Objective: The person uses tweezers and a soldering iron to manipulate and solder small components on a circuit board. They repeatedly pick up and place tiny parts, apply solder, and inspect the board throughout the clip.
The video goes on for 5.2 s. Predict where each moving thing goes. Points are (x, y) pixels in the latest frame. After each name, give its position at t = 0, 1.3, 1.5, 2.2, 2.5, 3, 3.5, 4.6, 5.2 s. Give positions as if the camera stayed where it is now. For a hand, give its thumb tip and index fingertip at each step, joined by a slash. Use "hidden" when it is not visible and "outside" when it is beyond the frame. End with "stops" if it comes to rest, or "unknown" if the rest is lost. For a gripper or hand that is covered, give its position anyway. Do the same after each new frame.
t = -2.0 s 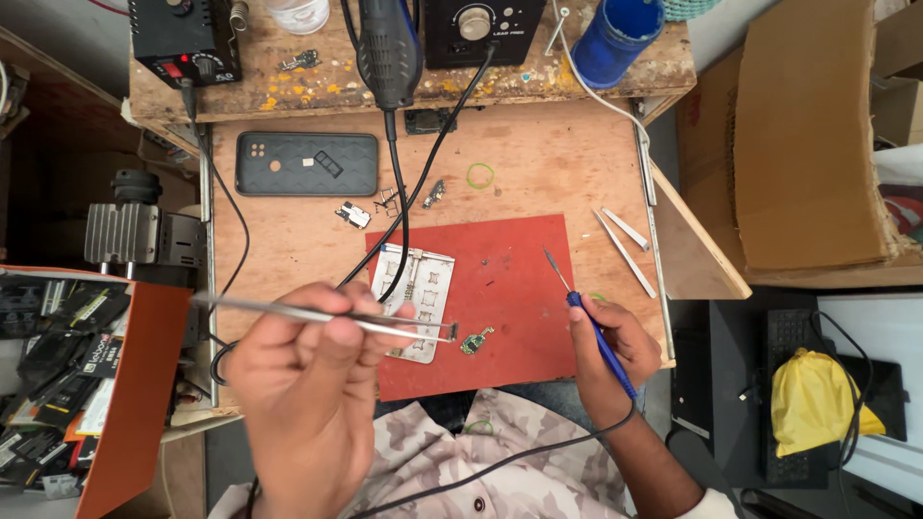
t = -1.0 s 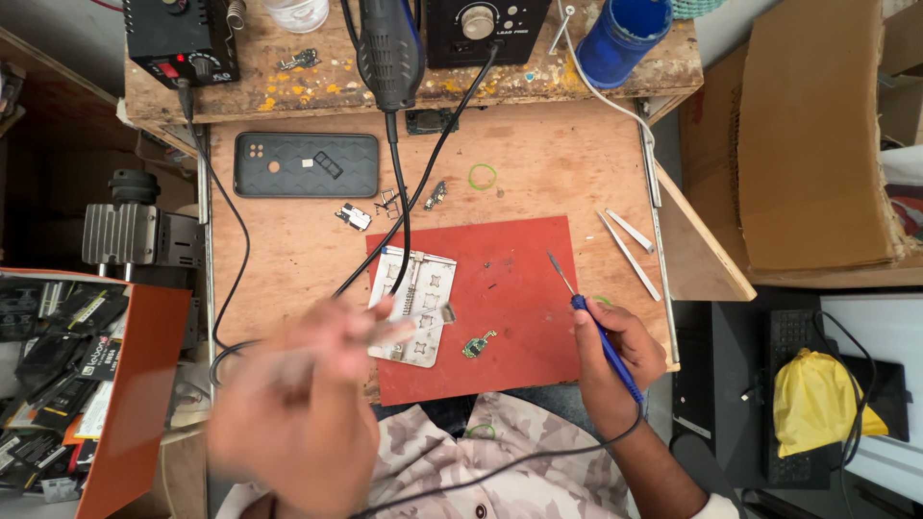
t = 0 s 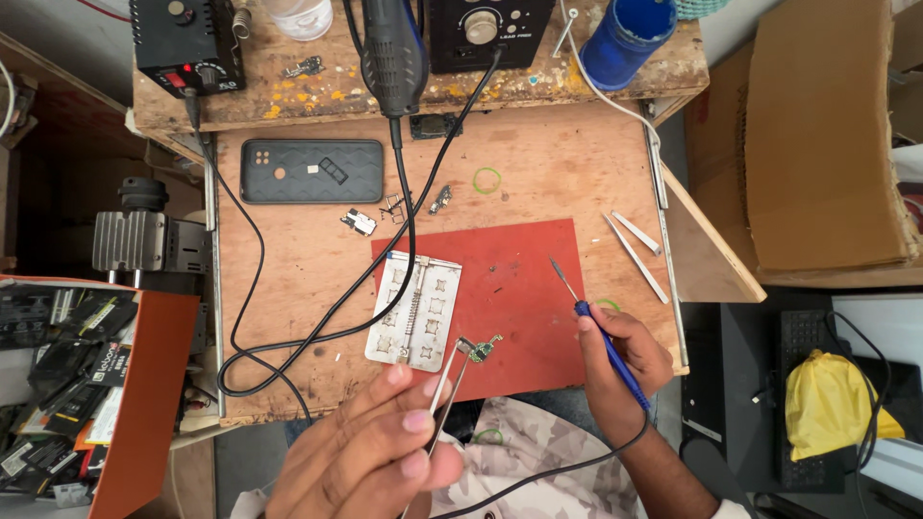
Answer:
long metal tweezers: (437, 414) (446, 337) (447, 332) (446, 326) (440, 322) (441, 326) (444, 327) (451, 337) (451, 337)
blue-handled soldering iron: (601, 337) (566, 332) (570, 317) (575, 322) (591, 327) (550, 343) (548, 346) (543, 346) (539, 346)
tiny metal connector: (464, 346) (463, 303) stops
left hand: (463, 458)/(418, 454) (458, 321)/(454, 312) (460, 316)/(455, 309) (459, 313)/(451, 306) (457, 314)/(447, 307) (457, 314)/(449, 309) (450, 317)/(452, 310) (462, 324)/(460, 316) (466, 324)/(460, 315)
right hand: (584, 318)/(591, 310) (548, 316)/(552, 311) (551, 304)/(555, 297) (560, 309)/(559, 301) (582, 311)/(575, 314) (536, 331)/(532, 328) (534, 331)/(531, 331) (526, 335)/(527, 331) (521, 338)/(521, 331)

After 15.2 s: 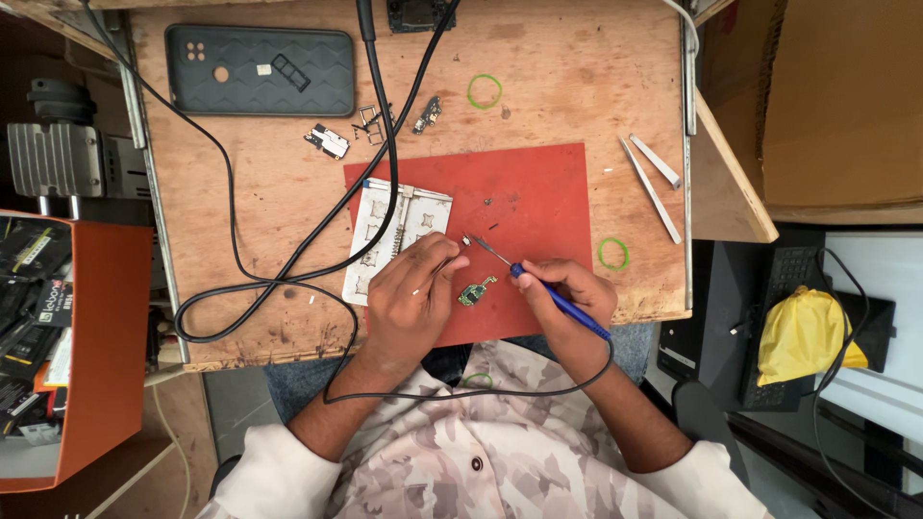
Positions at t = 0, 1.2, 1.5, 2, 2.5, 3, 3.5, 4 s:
long metal tweezers: (436, 271) (440, 274) (442, 274) (439, 270) (436, 270) (444, 245) (490, 110) (471, 85)
blue-handled soldering iron: (542, 291) (545, 286) (568, 286) (587, 323) (571, 318) (600, 297) (674, 270) (689, 265)
tiny metal connector: (466, 241) (467, 239) (469, 241) (467, 236) (464, 236) (491, 202) (526, 131) (514, 126)
left hand: (456, 254)/(451, 245) (456, 256)/(453, 249) (454, 259)/(453, 250) (454, 254)/(453, 245) (454, 253)/(451, 246) (454, 242)/(455, 223) (518, 122)/(520, 114) (499, 101)/(488, 74)
right hand: (524, 277)/(527, 271) (529, 272)/(529, 267) (557, 264)/(556, 278) (568, 308)/(568, 306) (553, 307)/(552, 303) (588, 284)/(587, 280) (680, 252)/(677, 250) (702, 246)/(697, 244)

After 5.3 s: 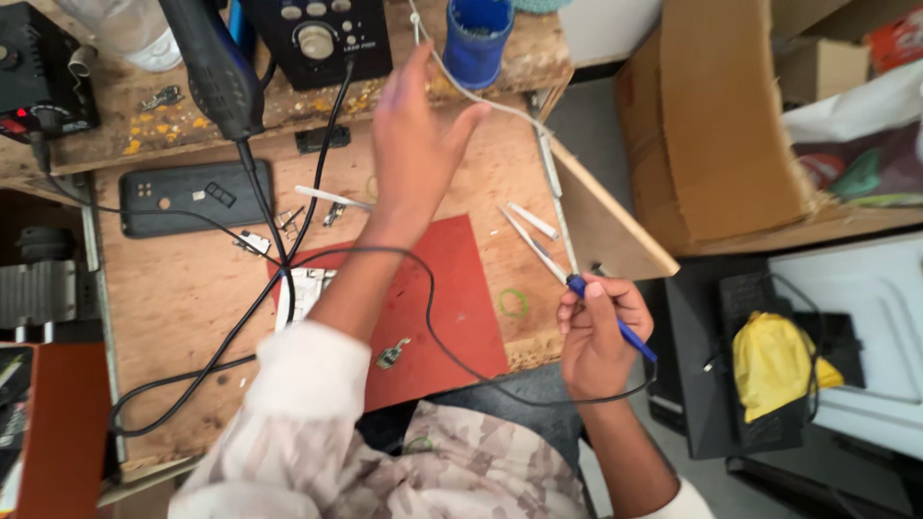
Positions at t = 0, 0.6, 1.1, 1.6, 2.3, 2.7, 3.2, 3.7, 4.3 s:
blue-handled soldering iron: (594, 300) (498, 296) (410, 305) stops
blue plastic jar: (477, 39) (437, 90) (266, 291) (263, 335) (281, 328) (289, 325) (294, 325) (299, 325) (390, 206)
short flat metal tool: (532, 221) (532, 221) (532, 221) (490, 259) (420, 321) (448, 306) (426, 314) (442, 326) (561, 260)
left hand: (486, 108)/(427, 43) (458, 136)/(407, 69) (309, 313)/(234, 264) (301, 352)/(241, 301) (317, 353)/(271, 295) (321, 348)/(285, 296) (325, 345)/(292, 296) (322, 353)/(287, 299) (428, 237)/(364, 160)
right hand: (595, 287)/(591, 285) (484, 309)/(480, 274) (519, 262)/(526, 245) (488, 214)/(489, 207) (378, 350)/(369, 331) (418, 311)/(425, 314) (392, 319)/(400, 327) (400, 349)/(402, 338) (543, 294)/(541, 272)

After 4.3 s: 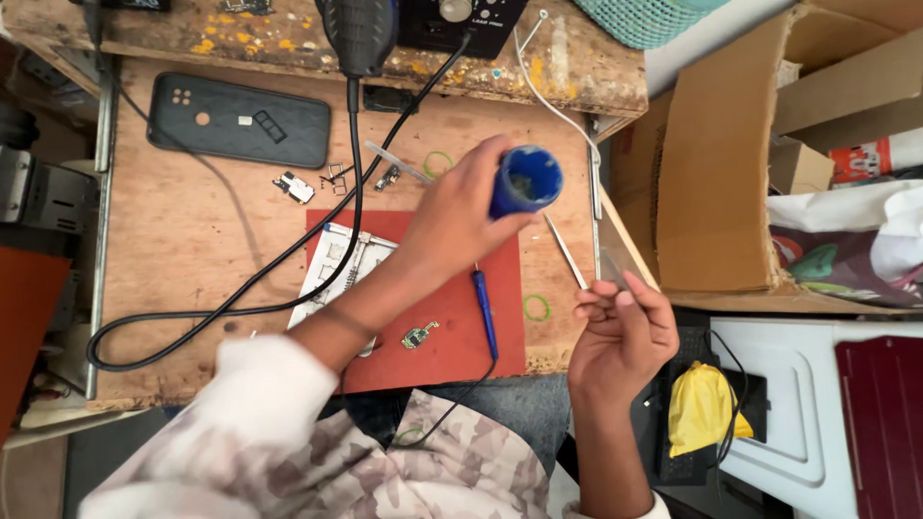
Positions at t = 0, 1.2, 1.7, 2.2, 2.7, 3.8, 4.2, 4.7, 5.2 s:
small green circuit board: (418, 336) (439, 336) (441, 354) (446, 362) (445, 359) (454, 365) (463, 369) (466, 372) (460, 365)
blue plastic jar: (524, 185) (503, 184) stops
short flat metal tool: (613, 271) (501, 351) (502, 362) (508, 366) (514, 365) (510, 369) (504, 361) hidden hidden
left hand: (540, 222)/(509, 135) (419, 346)/(422, 332) (418, 374)/(419, 348) (421, 379)/(419, 357) (418, 377)/(418, 355) (430, 386)/(423, 365) (435, 393)/(428, 371) (438, 397)/(432, 372) (432, 384)/(420, 366)
right hand: (628, 296)/(628, 276) (489, 345)/(488, 348) (481, 354)/(481, 354) (484, 359)/(483, 362) (490, 359)/(489, 360) (492, 364)/(490, 367) (491, 359)/(491, 357) (485, 361)/(479, 360) (488, 371)/(487, 371)

